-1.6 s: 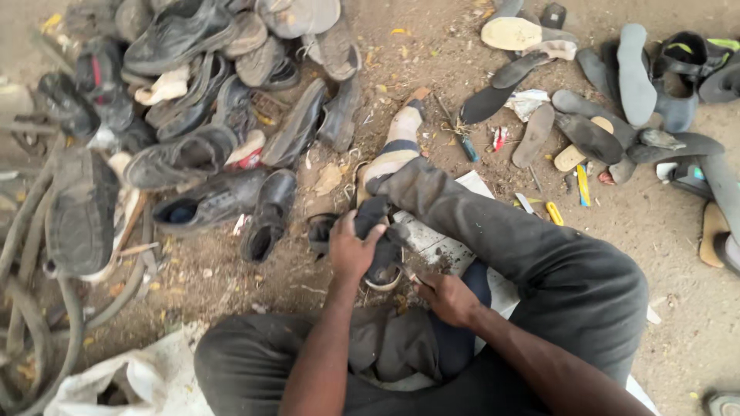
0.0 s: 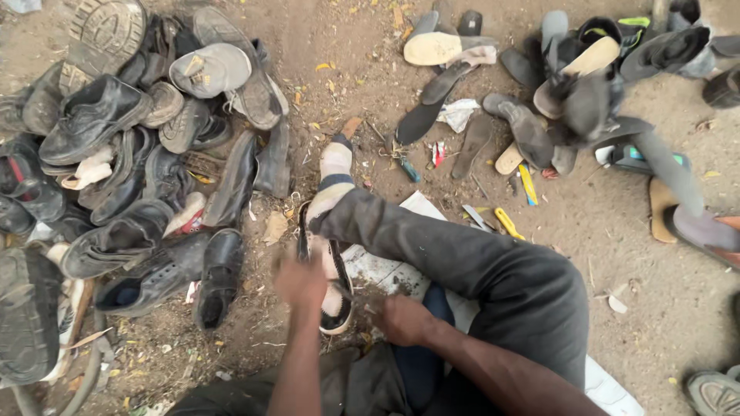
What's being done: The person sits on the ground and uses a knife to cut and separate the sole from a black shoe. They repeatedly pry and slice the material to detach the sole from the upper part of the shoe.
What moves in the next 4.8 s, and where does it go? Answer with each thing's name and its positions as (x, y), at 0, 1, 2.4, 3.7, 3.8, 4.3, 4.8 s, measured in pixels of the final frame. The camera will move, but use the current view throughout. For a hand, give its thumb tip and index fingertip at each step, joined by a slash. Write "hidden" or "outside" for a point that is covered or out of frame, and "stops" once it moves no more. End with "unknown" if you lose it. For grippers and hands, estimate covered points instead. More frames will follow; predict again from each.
knife: (375, 307) (355, 279) (349, 275) (324, 304) (331, 324) (323, 326) (363, 339)
small black shoe: (219, 277) (216, 270) (321, 265) (312, 269) (313, 270) (311, 279) (318, 271)
left hand: (329, 246)/(303, 241) (251, 291)/(221, 294) (340, 278)/(330, 273) (308, 273)/(308, 271) (307, 274)/(307, 270) (293, 272)/(294, 270) (318, 302)/(316, 294)
right hand: (372, 320)/(371, 306) (369, 300)/(367, 277) (360, 289)/(358, 273) (328, 320)/(327, 317) (327, 326)/(325, 318) (331, 348)/(331, 341) (369, 356)/(367, 346)

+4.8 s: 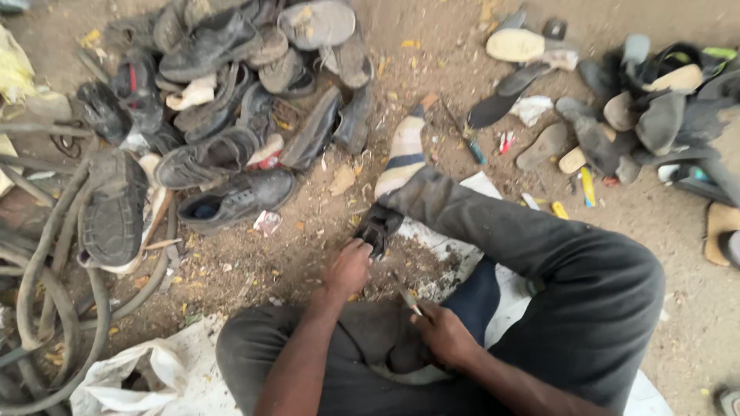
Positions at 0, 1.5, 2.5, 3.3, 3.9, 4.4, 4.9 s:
knife: (408, 298) (393, 274) (411, 258) (389, 263) (383, 257) (391, 251) (379, 278)
small black shoe: (376, 229) (392, 230) (356, 240) (355, 234) (358, 232) (365, 218) (366, 222)
left hand: (367, 259)/(366, 252) (397, 223)/(399, 224) (389, 230)/(380, 234) (357, 215)/(363, 221) (344, 211)/(353, 216) (371, 253)/(359, 240) (364, 247)/(359, 246)
right hand: (413, 313)/(410, 306) (391, 279)/(386, 286) (417, 269)/(417, 267) (387, 268)/(391, 257) (382, 275)/(384, 261) (389, 258)/(393, 256) (376, 287)/(379, 285)

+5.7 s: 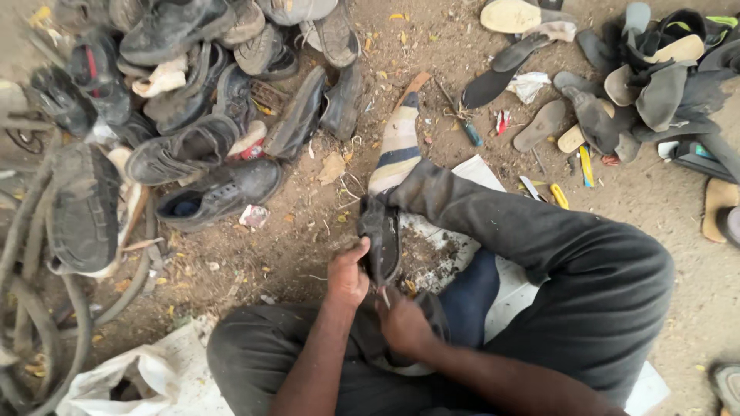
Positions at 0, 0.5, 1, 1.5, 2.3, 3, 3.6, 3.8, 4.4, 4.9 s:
knife: (384, 295) (383, 287) (382, 279) (381, 272) (412, 272) (402, 222) (400, 228) (397, 223) (386, 236) (392, 240)
small black shoe: (377, 237) (332, 223) (353, 223) (330, 249) (608, 4) hidden hidden hidden hidden hidden
black lace-up shoe: (220, 193) (220, 193) (220, 193) (220, 193) (220, 193) (220, 193) (233, 189) (283, 226) (302, 222) (294, 242)
left hand: (362, 238)/(365, 234) (350, 241)/(325, 237) (354, 237)/(340, 244) (339, 261)/(328, 265) (408, 220)/(396, 202) (353, 257)/(355, 252) (221, 217)/(213, 206) (289, 255)/(280, 249) (289, 248)/(291, 247) (365, 203)/(350, 157)
right hand: (382, 314)/(386, 301) (401, 287)/(399, 288) (382, 263)/(382, 255) (376, 280)/(372, 273) (416, 278)/(411, 263) (419, 248)/(418, 228) (416, 253)/(414, 237) (411, 249)/(410, 230) (403, 261)/(402, 245) (400, 252)/(403, 252)

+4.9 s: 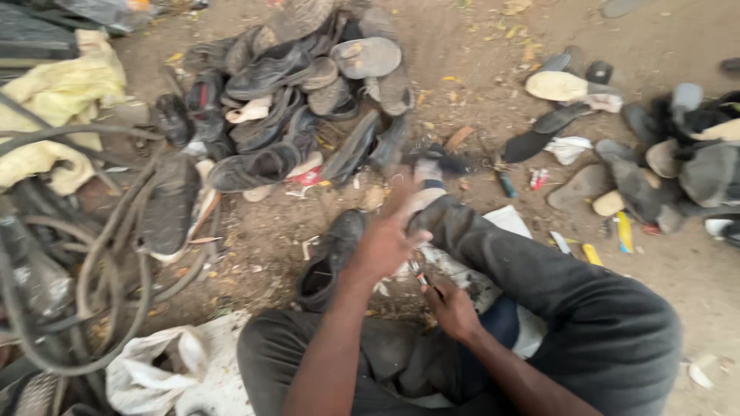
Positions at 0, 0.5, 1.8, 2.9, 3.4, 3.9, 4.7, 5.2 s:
knife: (420, 275) (404, 277) (402, 268) (398, 302) (422, 315) (423, 330) (432, 317) (422, 271)
black lace-up shoe: (332, 257) (332, 247) (390, 235) (390, 239) (409, 259) (419, 259) (421, 257) (363, 251)
dark blue insole: (439, 159) (647, 140) stops
left hand: (399, 232)/(391, 190) (335, 286)/(325, 276) (388, 268)/(384, 269) (386, 266)/(380, 261) (417, 274)/(417, 271) (421, 264)/(421, 263) (407, 287)/(407, 284) (415, 248)/(404, 251)
right hand: (426, 288)/(429, 289) (417, 302)/(417, 287) (425, 303)/(421, 287) (396, 308)/(396, 305) (420, 327)/(424, 320) (415, 334)/(420, 315) (430, 332)/(428, 334) (418, 280)/(421, 273)

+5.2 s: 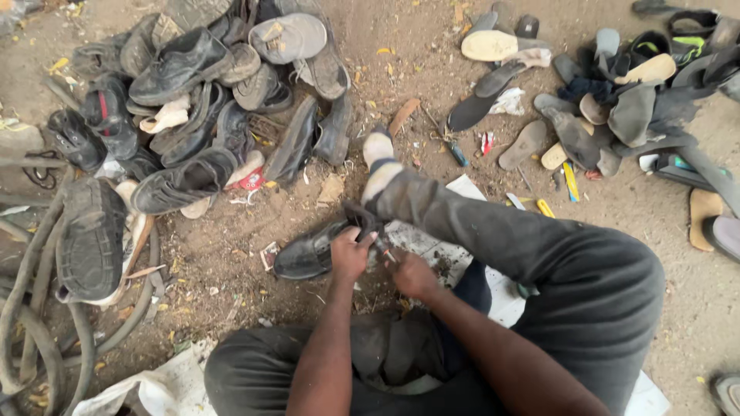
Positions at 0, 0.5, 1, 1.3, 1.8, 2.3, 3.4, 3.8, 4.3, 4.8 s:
knife: (387, 254) (382, 276) (372, 283) (385, 291) (380, 268) (358, 328) (418, 331) (415, 317) (398, 253) (407, 282)
black lace-up shoe: (324, 246) (322, 245) (318, 246) (334, 256) (353, 250) (348, 245) (375, 246) (341, 258) (347, 270) (352, 274)
left hand: (377, 232)/(367, 237) (362, 228)/(353, 239) (339, 230)/(338, 232) (354, 219)/(348, 221) (363, 249)/(359, 240) (347, 234)/(347, 228) (393, 260)/(388, 272) (363, 265)/(348, 265) (351, 259)/(332, 241) (355, 242)/(343, 239)
right hand: (385, 265)/(387, 256) (387, 290)/(388, 285) (371, 290)/(372, 281) (380, 294)/(386, 283) (378, 281)/(379, 275) (365, 343)/(368, 337) (418, 347)/(427, 326) (426, 343)/(434, 313) (412, 273)/(411, 260) (422, 301)/(428, 297)

